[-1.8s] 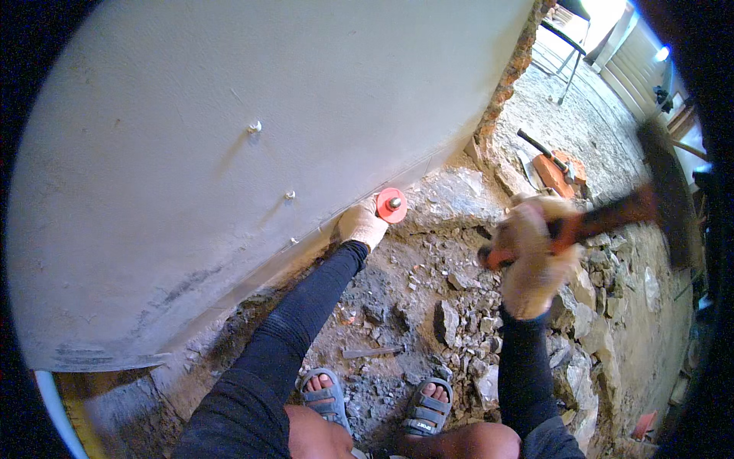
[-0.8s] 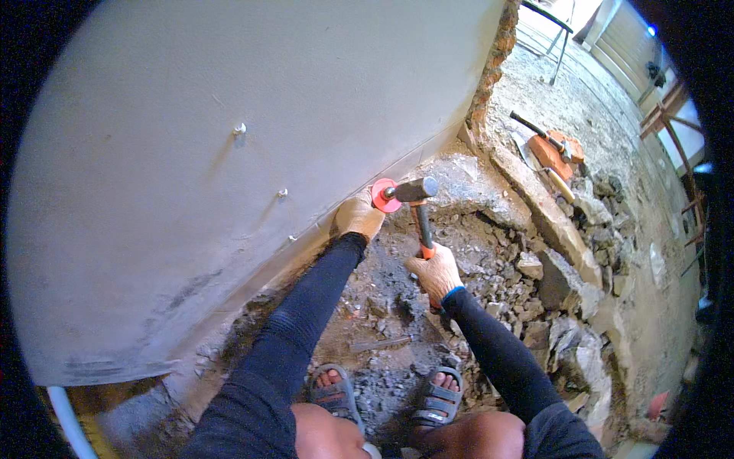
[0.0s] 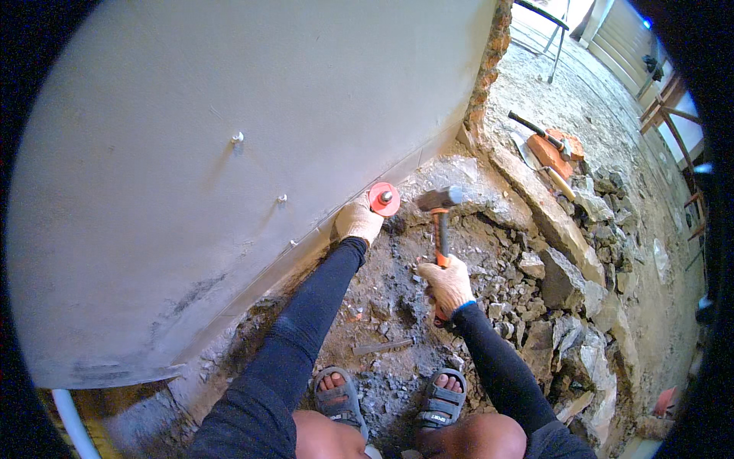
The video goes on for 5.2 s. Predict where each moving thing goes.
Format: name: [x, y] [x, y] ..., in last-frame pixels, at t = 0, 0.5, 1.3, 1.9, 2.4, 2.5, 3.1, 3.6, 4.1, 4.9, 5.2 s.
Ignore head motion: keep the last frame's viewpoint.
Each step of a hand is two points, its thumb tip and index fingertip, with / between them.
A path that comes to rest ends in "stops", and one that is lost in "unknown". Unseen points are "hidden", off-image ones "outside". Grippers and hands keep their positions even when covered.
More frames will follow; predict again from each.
chisel with round red hand guard: [382, 201] [384, 202] [380, 200] [382, 201] [381, 200] [380, 200] [377, 199] [374, 198] [396, 262] [403, 259] [403, 255]
club hammer with orange and black handle: [440, 229] [468, 219] [418, 223] [493, 229] [535, 183] [558, 203] [486, 180] [421, 254] [432, 294] [445, 321] [440, 326]
left hand: [388, 202]/[377, 192] [386, 203]/[378, 194] [391, 202]/[383, 192] [385, 203]/[375, 193] [383, 203]/[372, 193] [382, 203]/[372, 193] [380, 206]/[368, 199] [384, 205]/[370, 197] [394, 258]/[396, 243] [406, 260]/[399, 239] [406, 255]/[403, 240]
right hand: [421, 266]/[429, 269] [431, 238]/[441, 239] [410, 259]/[420, 261] [433, 228]/[441, 228] [457, 209]/[469, 214] [456, 200]/[468, 203] [437, 218]/[452, 224] [414, 289]/[423, 294] [424, 325]/[433, 328] [425, 348]/[433, 352] [422, 354]/[431, 360]

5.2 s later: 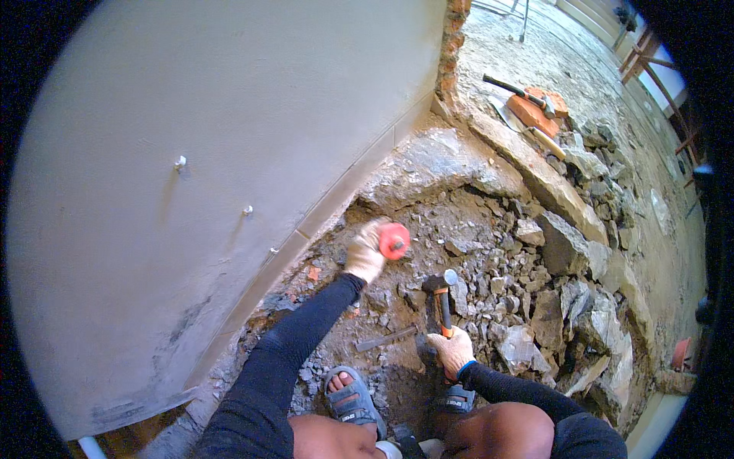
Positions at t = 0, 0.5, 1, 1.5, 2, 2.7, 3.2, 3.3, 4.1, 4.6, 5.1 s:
chisel with round red hand guard: [392, 241] [374, 194] [348, 176] [359, 169] [359, 171] [362, 168] [363, 167] [364, 168] [369, 166] stops
club hammer with orange and black handle: [443, 308] [445, 306] [440, 306] [440, 304] [439, 304] [467, 164] [418, 179] [455, 134] [570, 89] [425, 171] [411, 177]
left hand: [396, 241]/[391, 225] [379, 203]/[370, 188] [353, 183]/[341, 170] [359, 176]/[351, 165] [359, 176]/[350, 164] [364, 174]/[352, 163] [364, 176]/[353, 165] [367, 173]/[355, 165] stops
right hand: [429, 339]/[439, 343] [432, 335]/[441, 338] [427, 335]/[437, 340] [426, 335]/[436, 341] [426, 337]/[437, 340] [434, 209]/[448, 213] [413, 223]/[427, 220] [429, 189]/[446, 190] [460, 139]/[479, 143] [418, 220]/[431, 219] [415, 207]/[426, 204]

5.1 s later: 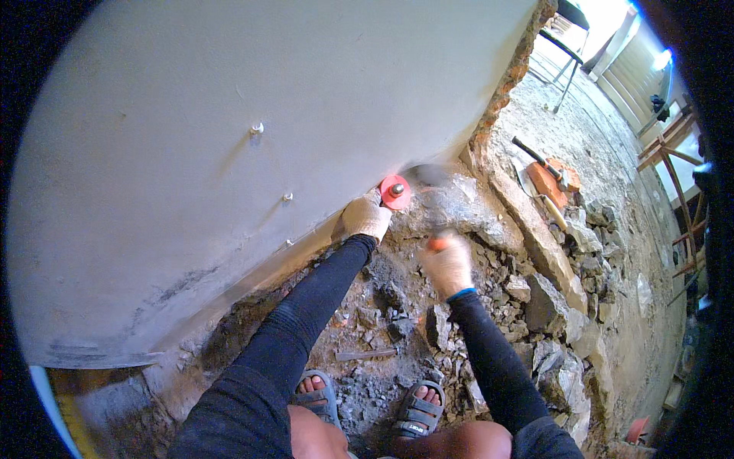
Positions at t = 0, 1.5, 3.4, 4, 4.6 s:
club hammer with orange and black handle: [434, 212] [422, 221] [652, 214] [456, 240] [419, 235]
left hand: [387, 202]/[380, 192] [389, 201]/[381, 191] [388, 202]/[380, 198] [363, 238]/[355, 228] [367, 247]/[353, 229]
right hand: [431, 240]/[440, 240] [415, 249]/[426, 246] [603, 153]/[590, 149] [430, 277]/[440, 283] [409, 278]/[416, 280]

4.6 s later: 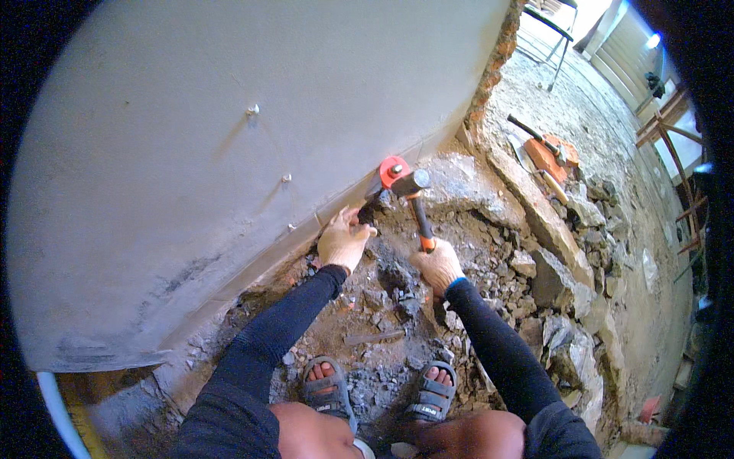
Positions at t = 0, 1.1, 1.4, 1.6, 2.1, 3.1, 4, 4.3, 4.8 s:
chisel with round red hand guard: [392, 173] [392, 173] [392, 173] [392, 175] [392, 208] [344, 264] [401, 191] [380, 260] [388, 255]
club hammer with orange and black handle: [420, 215] [421, 289] [423, 288] [423, 288] [421, 284] [401, 282] [410, 319] stops
left hand: [369, 230]/[354, 213] [409, 220]/[393, 207] [403, 218]/[396, 219] [396, 178]/[390, 183] [392, 208]/[385, 217] [327, 252]/[332, 252] [402, 195]/[400, 171] [378, 262]/[379, 241] [390, 256]/[390, 239]
right hand: [413, 257]/[421, 259] [411, 320]/[418, 322] [410, 322]/[420, 325] [410, 321]/[421, 323] [408, 320]/[420, 324] [403, 312]/[414, 312] [402, 350]/[406, 357] stops

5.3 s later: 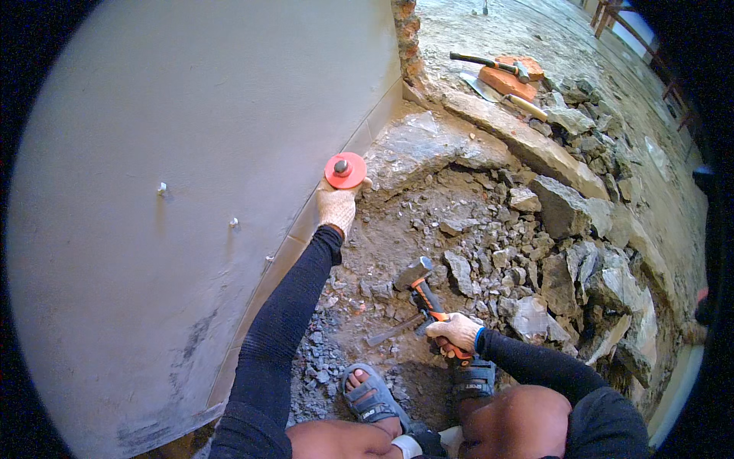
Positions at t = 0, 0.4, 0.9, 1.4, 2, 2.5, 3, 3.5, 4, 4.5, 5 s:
chisel with round red hand guard: [345, 172] [367, 163] [379, 158] [388, 160] stops
club hammer with orange and black handle: [425, 296] [426, 297] [427, 267] [437, 132] [554, 102] [592, 22] [464, 120] [427, 168] [617, 63] [529, 47] [445, 149]
left hand: [361, 181]/[350, 169] [374, 171]/[365, 156] [384, 165]/[377, 148] [392, 161]/[385, 147] stops
right hand: [428, 333]/[434, 335] [427, 332]/[433, 336] [426, 309]/[435, 311] [425, 181]/[436, 181] [447, 105]/[461, 114] [504, 45]/[513, 56] [449, 186]/[463, 189] [421, 221]/[434, 222] [485, 40]/[491, 43] [463, 120]/[478, 127] [437, 211]/[449, 214]

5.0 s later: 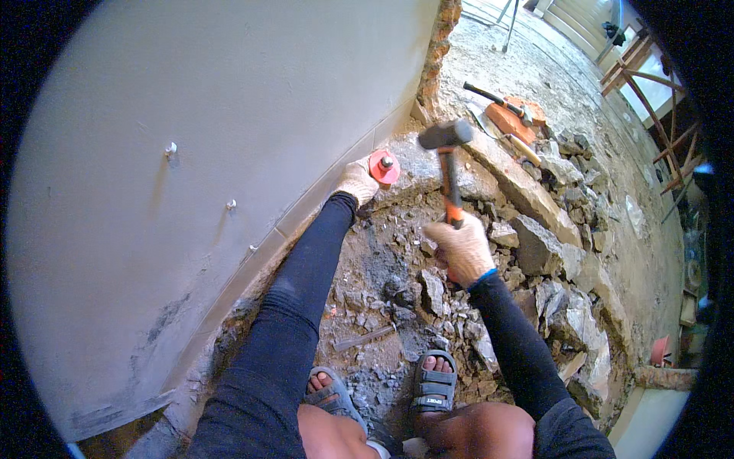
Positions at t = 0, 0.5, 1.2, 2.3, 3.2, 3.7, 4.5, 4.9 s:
chisel with round red hand guard: [383, 168] [381, 169] [380, 169] [378, 168] [379, 217] [354, 203] [373, 232] [378, 219]
club hammer with orange and black handle: [448, 176] [459, 159] [490, 149] [457, 145] [423, 229] [424, 245] [456, 251] [449, 247]
left hand: [385, 172]/[381, 158] [384, 174]/[380, 158] [383, 175]/[377, 159] [384, 182]/[376, 160] [383, 221]/[379, 202] [359, 206]/[350, 190] [379, 233]/[370, 219] [392, 231]/[374, 211]
right hand: [429, 231]/[439, 236] [425, 190]/[433, 188] [429, 170]/[442, 173] [430, 197]/[440, 205] [413, 266]/[422, 274] [418, 279]/[426, 287] [435, 273]/[440, 280] [430, 274]/[434, 281]

